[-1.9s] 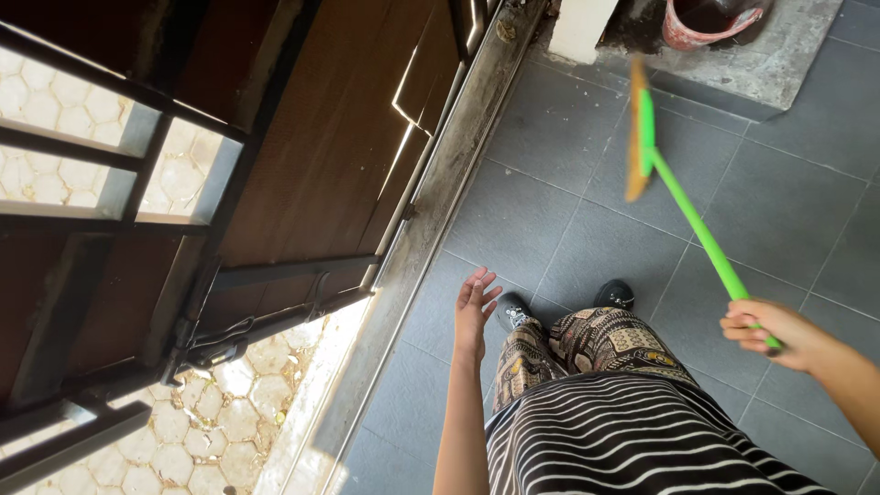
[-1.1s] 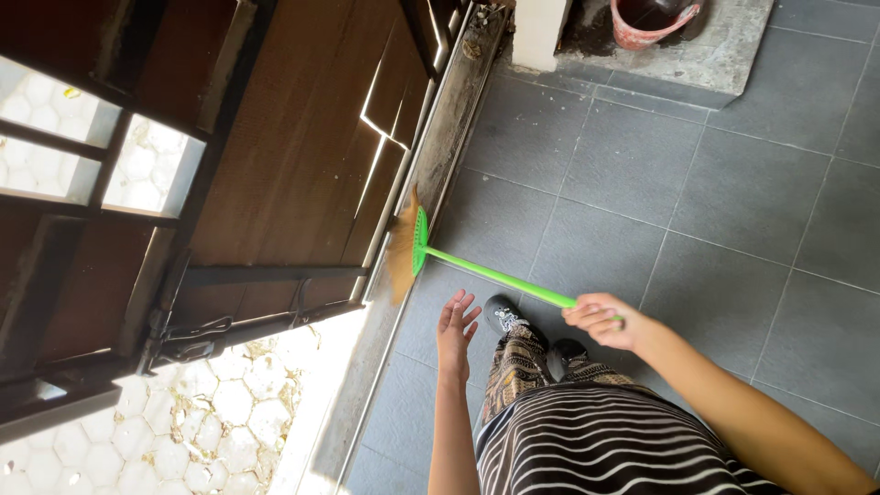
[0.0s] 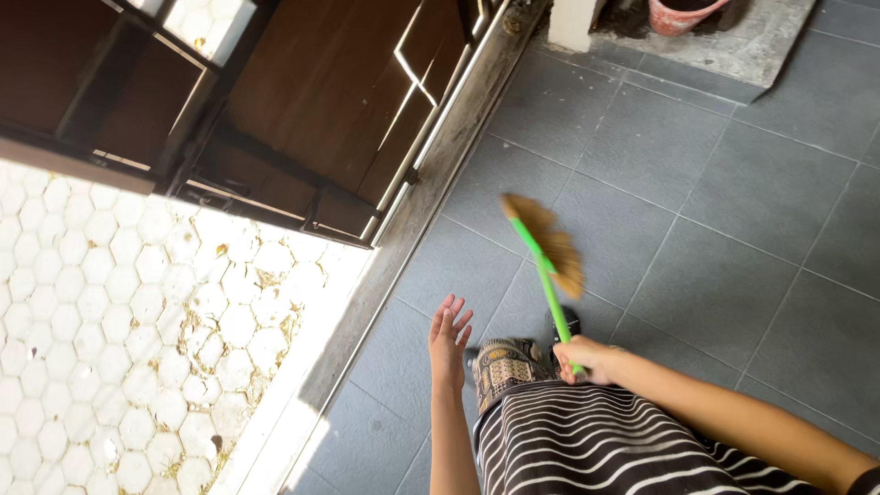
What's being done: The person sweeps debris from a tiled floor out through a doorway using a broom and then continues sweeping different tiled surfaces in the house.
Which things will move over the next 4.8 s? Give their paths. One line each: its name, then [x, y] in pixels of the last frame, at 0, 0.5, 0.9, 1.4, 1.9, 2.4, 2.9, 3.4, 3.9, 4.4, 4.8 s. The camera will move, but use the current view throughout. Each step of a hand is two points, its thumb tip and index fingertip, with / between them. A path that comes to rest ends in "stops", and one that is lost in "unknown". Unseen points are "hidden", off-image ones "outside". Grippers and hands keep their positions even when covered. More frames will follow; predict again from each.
green broom with brown bristles: [551, 296] [555, 253] [560, 308] [346, 399] [516, 339] [403, 415] [475, 377] [674, 311] [470, 283] [642, 198] [750, 206]
left hand: [447, 310]/[453, 297] [374, 388]/[382, 371] [315, 442]/[326, 422] [316, 451]/[326, 431] [338, 439]/[349, 418] [329, 458]/[341, 438] [341, 435]/[352, 416] [360, 403]/[371, 384] [387, 311]/[379, 294] [449, 207]/[442, 196] [437, 179]/[434, 170]
right hand: [559, 358]/[567, 356] [632, 315]/[631, 315] [530, 344]/[536, 344] [423, 418]/[420, 419] [575, 397]/[587, 401] [431, 463]/[435, 462] [581, 425]/[569, 428] [628, 336]/[639, 341] [507, 337]/[522, 338] [697, 268]/[688, 268] [672, 230]/[690, 230]

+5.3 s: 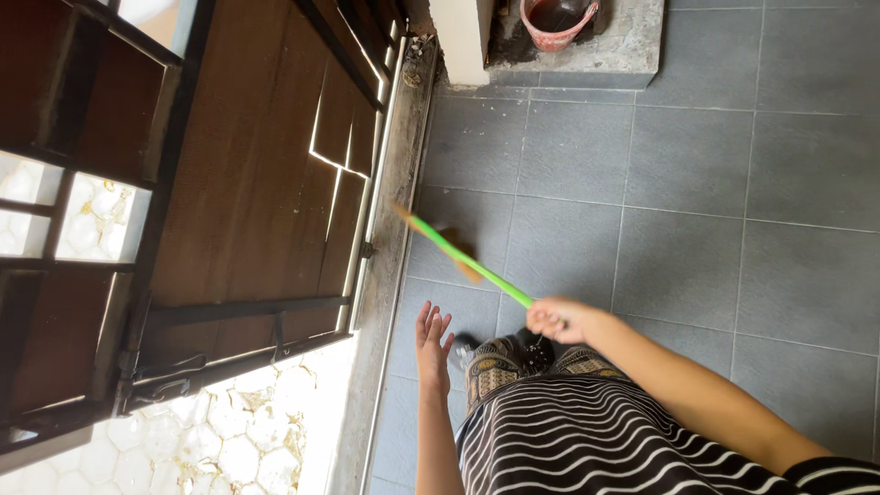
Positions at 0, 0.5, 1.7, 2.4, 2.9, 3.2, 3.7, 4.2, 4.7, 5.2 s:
green broom with brown bristles: [484, 272] [596, 176] [505, 119] [507, 108] [459, 118] [536, 115] [448, 193] [517, 184] [788, 162] outside
left hand: [436, 317]/[428, 303] [414, 253]/[412, 245] [359, 138]/[363, 133] [341, 174]/[344, 174] [362, 166]/[366, 163] [363, 184]/[367, 181] [389, 184]/[395, 180] [439, 182]/[443, 176] [635, 138]/[638, 132] [736, 75]/[734, 75]
right hand: [530, 317]/[529, 317] [669, 236]/[662, 240] [575, 153]/[567, 166] [481, 162]/[484, 159] [539, 125]/[528, 143] [560, 169]/[570, 165] [470, 230]/[479, 231] [604, 207]/[617, 213] [764, 227]/[785, 237] outside

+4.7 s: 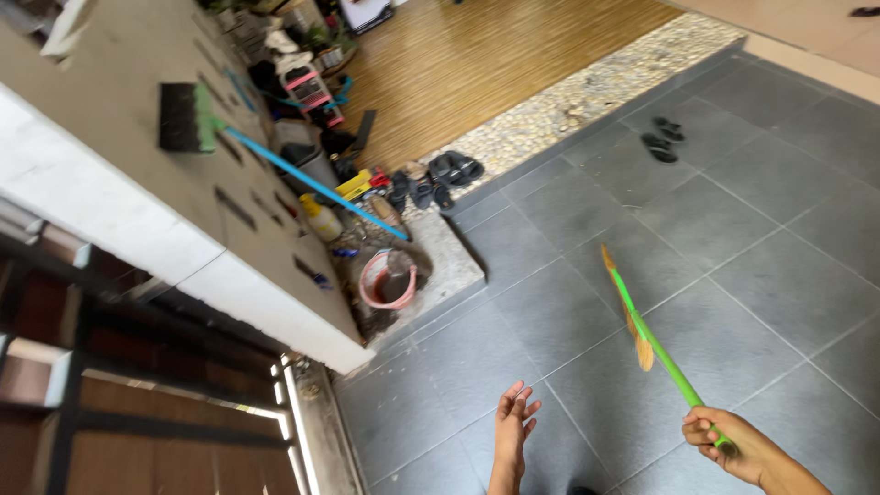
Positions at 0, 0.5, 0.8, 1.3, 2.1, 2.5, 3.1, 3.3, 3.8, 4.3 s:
green broom with brown bristles: [659, 351] [692, 266] [662, 188] [655, 72] outside outside outside [503, 6] outside outside
left hand: [520, 397]/[523, 384] [568, 303]/[570, 297] [573, 216]/[573, 215] [597, 120]/[598, 122] [580, 26]/[577, 28] [551, 16]/[550, 19] [507, 23]/[507, 27] [503, 26]/[503, 29] [526, 23]/[527, 26] [539, 35]/[540, 39]
right hand: [687, 420]/[709, 426] [731, 316]/[759, 319] [706, 231]/[731, 234] [693, 114]/[711, 117] outside outside outside [543, 4]/[542, 10] [630, 2]/[632, 6] [591, 23]/[597, 24]

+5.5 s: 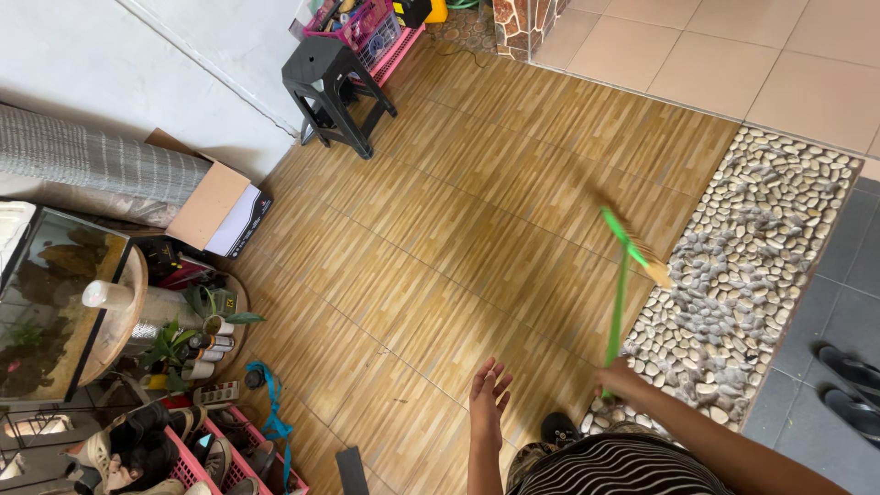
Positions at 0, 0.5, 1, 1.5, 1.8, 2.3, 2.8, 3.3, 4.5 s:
green broom with brown bristles: [620, 292] [514, 356] [716, 292] [730, 281] [571, 291] [455, 367] [457, 389] [510, 254] [550, 224]
flat dark gray strip: [353, 476] [353, 476] [353, 476] [353, 476] [353, 476] [353, 476] [348, 399] [368, 387] [368, 387]
left hand: [490, 373]/[493, 361] [498, 370]/[501, 357] [526, 372]/[528, 358] [553, 374]/[551, 359] [528, 373]/[526, 357] [480, 395]/[474, 381] [437, 404]/[435, 393] [443, 385]/[442, 374] [442, 334]/[442, 324]
right hand: [598, 380]/[601, 377] [586, 373]/[580, 377] [758, 337]/[739, 338] [736, 346]/[760, 355] [648, 332]/[642, 332] [539, 384]/[552, 376] [491, 363]/[492, 372] [554, 251]/[551, 258] [593, 225]/[589, 237]

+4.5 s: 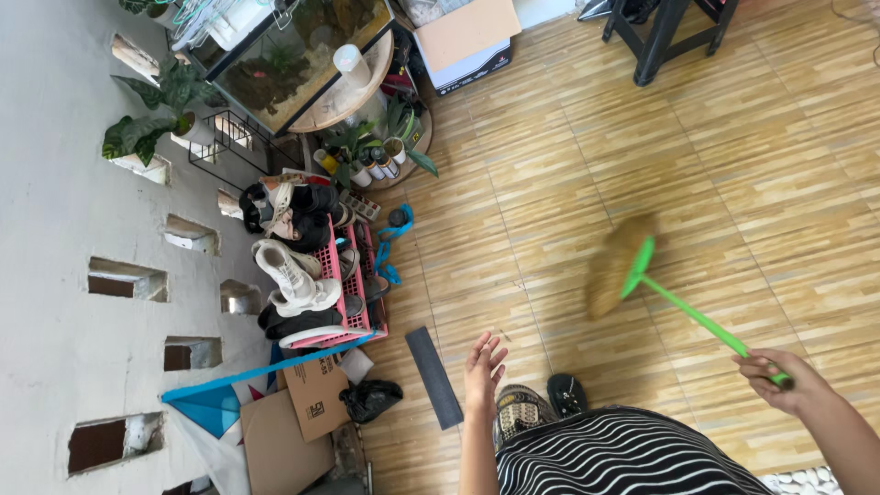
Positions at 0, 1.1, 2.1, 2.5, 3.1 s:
green broom with brown bristles: [681, 305] [498, 296] [406, 314] [569, 340] [516, 285]
left hand: [486, 347]/[488, 333] [385, 304]/[390, 293] [373, 319]/[380, 310] [384, 326]/[391, 316] [384, 344]/[389, 333]
right hand: [740, 343]/[722, 351] [568, 322]/[552, 330] [458, 358]/[451, 361] [614, 379]/[597, 381] [527, 364]/[525, 361]

